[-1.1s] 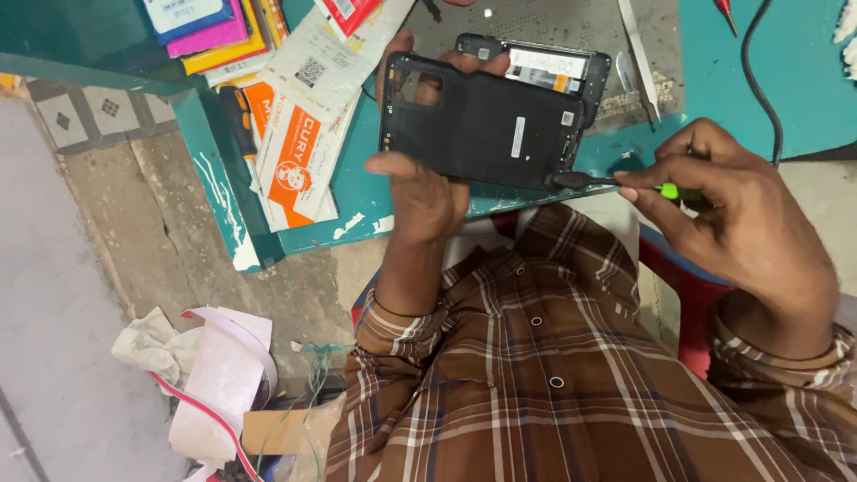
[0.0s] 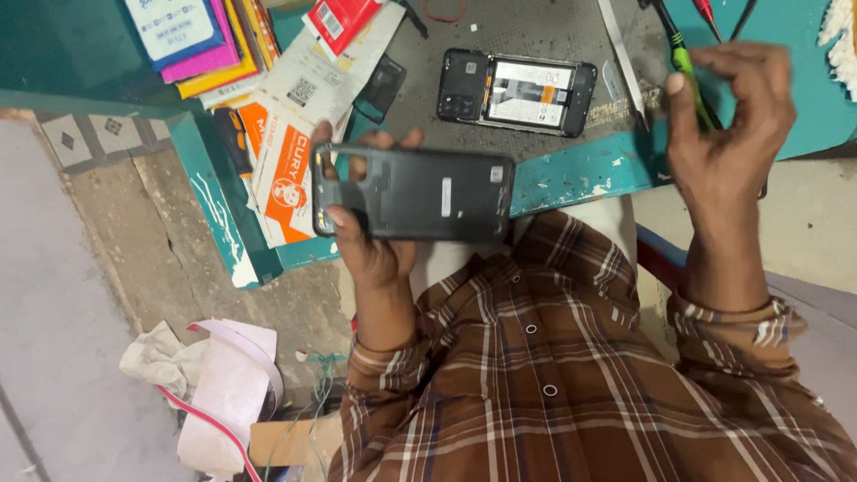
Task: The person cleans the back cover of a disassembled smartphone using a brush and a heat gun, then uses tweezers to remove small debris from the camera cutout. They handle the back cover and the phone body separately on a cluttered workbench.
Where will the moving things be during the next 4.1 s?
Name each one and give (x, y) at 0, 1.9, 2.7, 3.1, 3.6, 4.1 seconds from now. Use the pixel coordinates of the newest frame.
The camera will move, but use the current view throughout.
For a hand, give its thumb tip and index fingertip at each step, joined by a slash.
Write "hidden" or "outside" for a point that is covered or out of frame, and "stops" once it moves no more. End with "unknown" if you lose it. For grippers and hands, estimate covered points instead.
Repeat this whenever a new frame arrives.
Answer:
black phone back cover: (412, 194) hidden (527, 59) stops
green-handled brush: (682, 60) (700, 80) stops
phone body with exposed battery: (517, 92) (507, 111) (490, 102) (485, 109) (479, 119) (479, 123)
left hand: (322, 217)/(328, 131) (572, 174)/(484, 89) (500, 197)/(510, 87) (497, 203)/(506, 93) (496, 207)/(502, 100) (496, 210)/(501, 104)

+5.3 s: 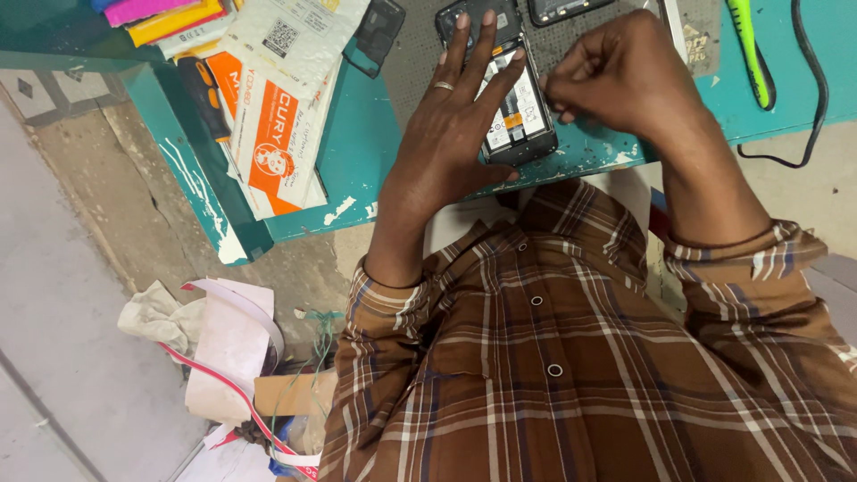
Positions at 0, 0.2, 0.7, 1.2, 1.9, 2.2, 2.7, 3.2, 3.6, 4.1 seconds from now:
right hand: (550, 83)/(557, 83) (545, 62)/(553, 64) (540, 36)/(547, 40) (541, 36)/(546, 42) (537, 34)/(543, 37) (537, 30)/(543, 34) (535, 30)/(541, 32) (710, 25)/(712, 31) (658, 46)/(687, 41) (664, 45)/(675, 41)

